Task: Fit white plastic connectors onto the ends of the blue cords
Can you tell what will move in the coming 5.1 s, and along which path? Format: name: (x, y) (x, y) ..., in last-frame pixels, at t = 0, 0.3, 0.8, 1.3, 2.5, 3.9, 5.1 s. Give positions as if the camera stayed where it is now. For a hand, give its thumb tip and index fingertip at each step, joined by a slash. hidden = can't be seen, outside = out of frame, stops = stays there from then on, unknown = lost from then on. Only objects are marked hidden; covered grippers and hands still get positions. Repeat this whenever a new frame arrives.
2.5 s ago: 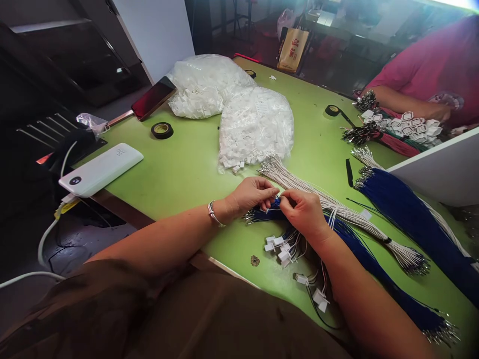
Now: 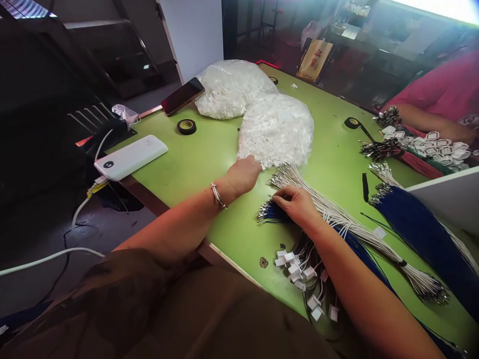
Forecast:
white plastic connector: hidden (278, 178) (288, 194) (289, 199) (291, 199) (294, 203) hidden
blue cord: (314, 239) (326, 246) (327, 257) (327, 259) (316, 232) (323, 263) hidden
left hand: (251, 171)/(257, 172) (278, 179)/(278, 181) (290, 189)/(289, 190) (297, 195)/(286, 196) (296, 201)/(292, 199) (302, 199)/(291, 200) (296, 196)/(293, 199)
right hand: (273, 197)/(274, 199) (289, 191)/(290, 198) (294, 198)/(291, 204) (293, 203)/(289, 208) (301, 184)/(298, 184) (297, 207)/(291, 210) (268, 217)/(268, 221)

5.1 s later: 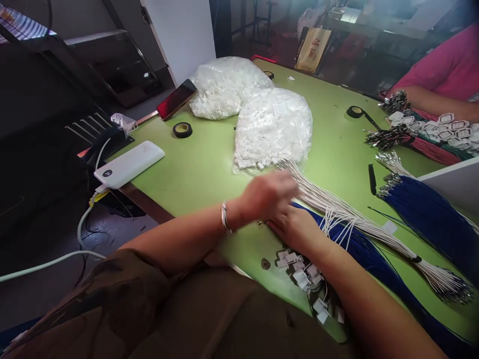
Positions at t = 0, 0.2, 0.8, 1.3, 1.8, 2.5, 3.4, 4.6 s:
white plastic connector: hidden hidden (286, 177) (294, 195) (294, 198) (290, 204) (290, 199) (297, 201)
blue cord: hidden hidden (328, 255) (330, 258) (330, 261) (326, 261) (317, 232) (328, 263)
left hand: (296, 194)/(293, 197) (259, 168)/(264, 170) (289, 178)/(287, 181) (292, 197)/(294, 191) (294, 203)/(295, 198) (285, 207)/(288, 204) (289, 203)/(292, 200) (296, 202)/(294, 197)
right hand: (268, 217)/(269, 222) (270, 220)/(271, 225) (298, 196)/(292, 198) (299, 203)/(298, 212) (299, 205)/(298, 216) (291, 209)/(291, 222) (301, 170)/(297, 174) (303, 205)/(299, 209)

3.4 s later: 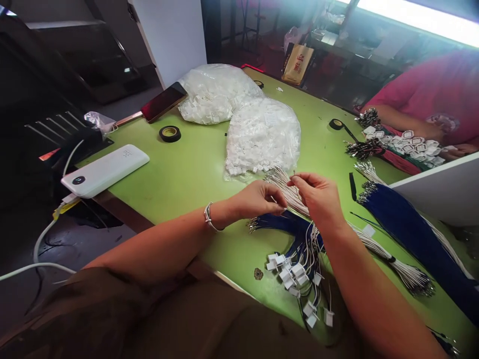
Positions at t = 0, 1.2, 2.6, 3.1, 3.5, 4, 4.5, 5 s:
white notebook: hidden hidden hidden (419, 211) (341, 219) (344, 211) (327, 214) (302, 202)
black pen: hidden hidden hidden hidden hidden hidden (360, 221) (323, 219)
blue cord: (310, 239) (320, 270) hidden hidden hidden hidden hidden hidden
left hand: (282, 211)/(285, 208) (288, 209)/(287, 205) (330, 355)/(337, 345) (312, 170)/(314, 172) (315, 255)/(324, 218) (311, 232)/(325, 205) (315, 228)/(299, 240) (309, 213)/(307, 212)
right hand: (292, 178)/(289, 182) (295, 212)/(291, 216) unknown

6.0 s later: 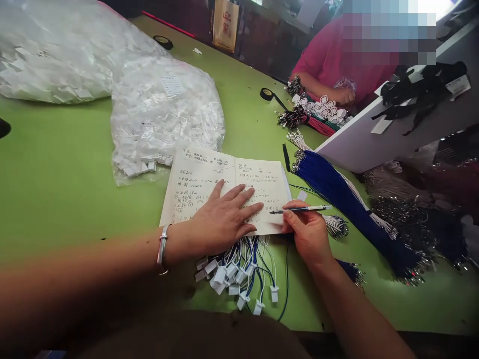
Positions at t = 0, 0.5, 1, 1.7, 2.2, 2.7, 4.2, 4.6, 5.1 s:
black pen: (301, 209) (300, 221) (300, 222) stops
left hand: (255, 227)/(262, 207) (251, 227)/(262, 212) (252, 237)/(266, 224) stops
right hand: (286, 210)/(287, 209) (277, 217)/(277, 216) (277, 215)/(277, 218) stops

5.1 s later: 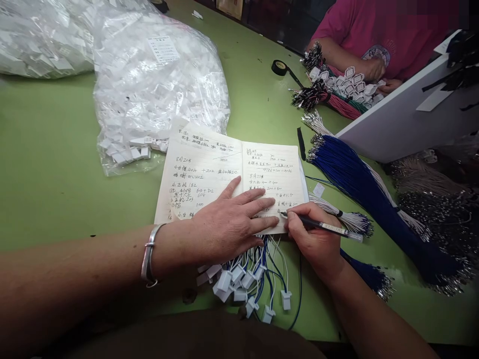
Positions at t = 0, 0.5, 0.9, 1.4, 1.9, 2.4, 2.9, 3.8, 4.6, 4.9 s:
black pen: (319, 225) (330, 224) (323, 224) (325, 226) (323, 226) (323, 227) (325, 228) (323, 225) (330, 226) (333, 226)
right hand: (290, 213)/(289, 218) (297, 213)/(297, 216) (294, 212)/(293, 217) (295, 212)/(293, 216) (293, 214)/(293, 220) (293, 214)/(293, 220) (295, 215)/(294, 219) (294, 213)/(294, 219) (298, 214)/(297, 218) (302, 213)/(301, 217)

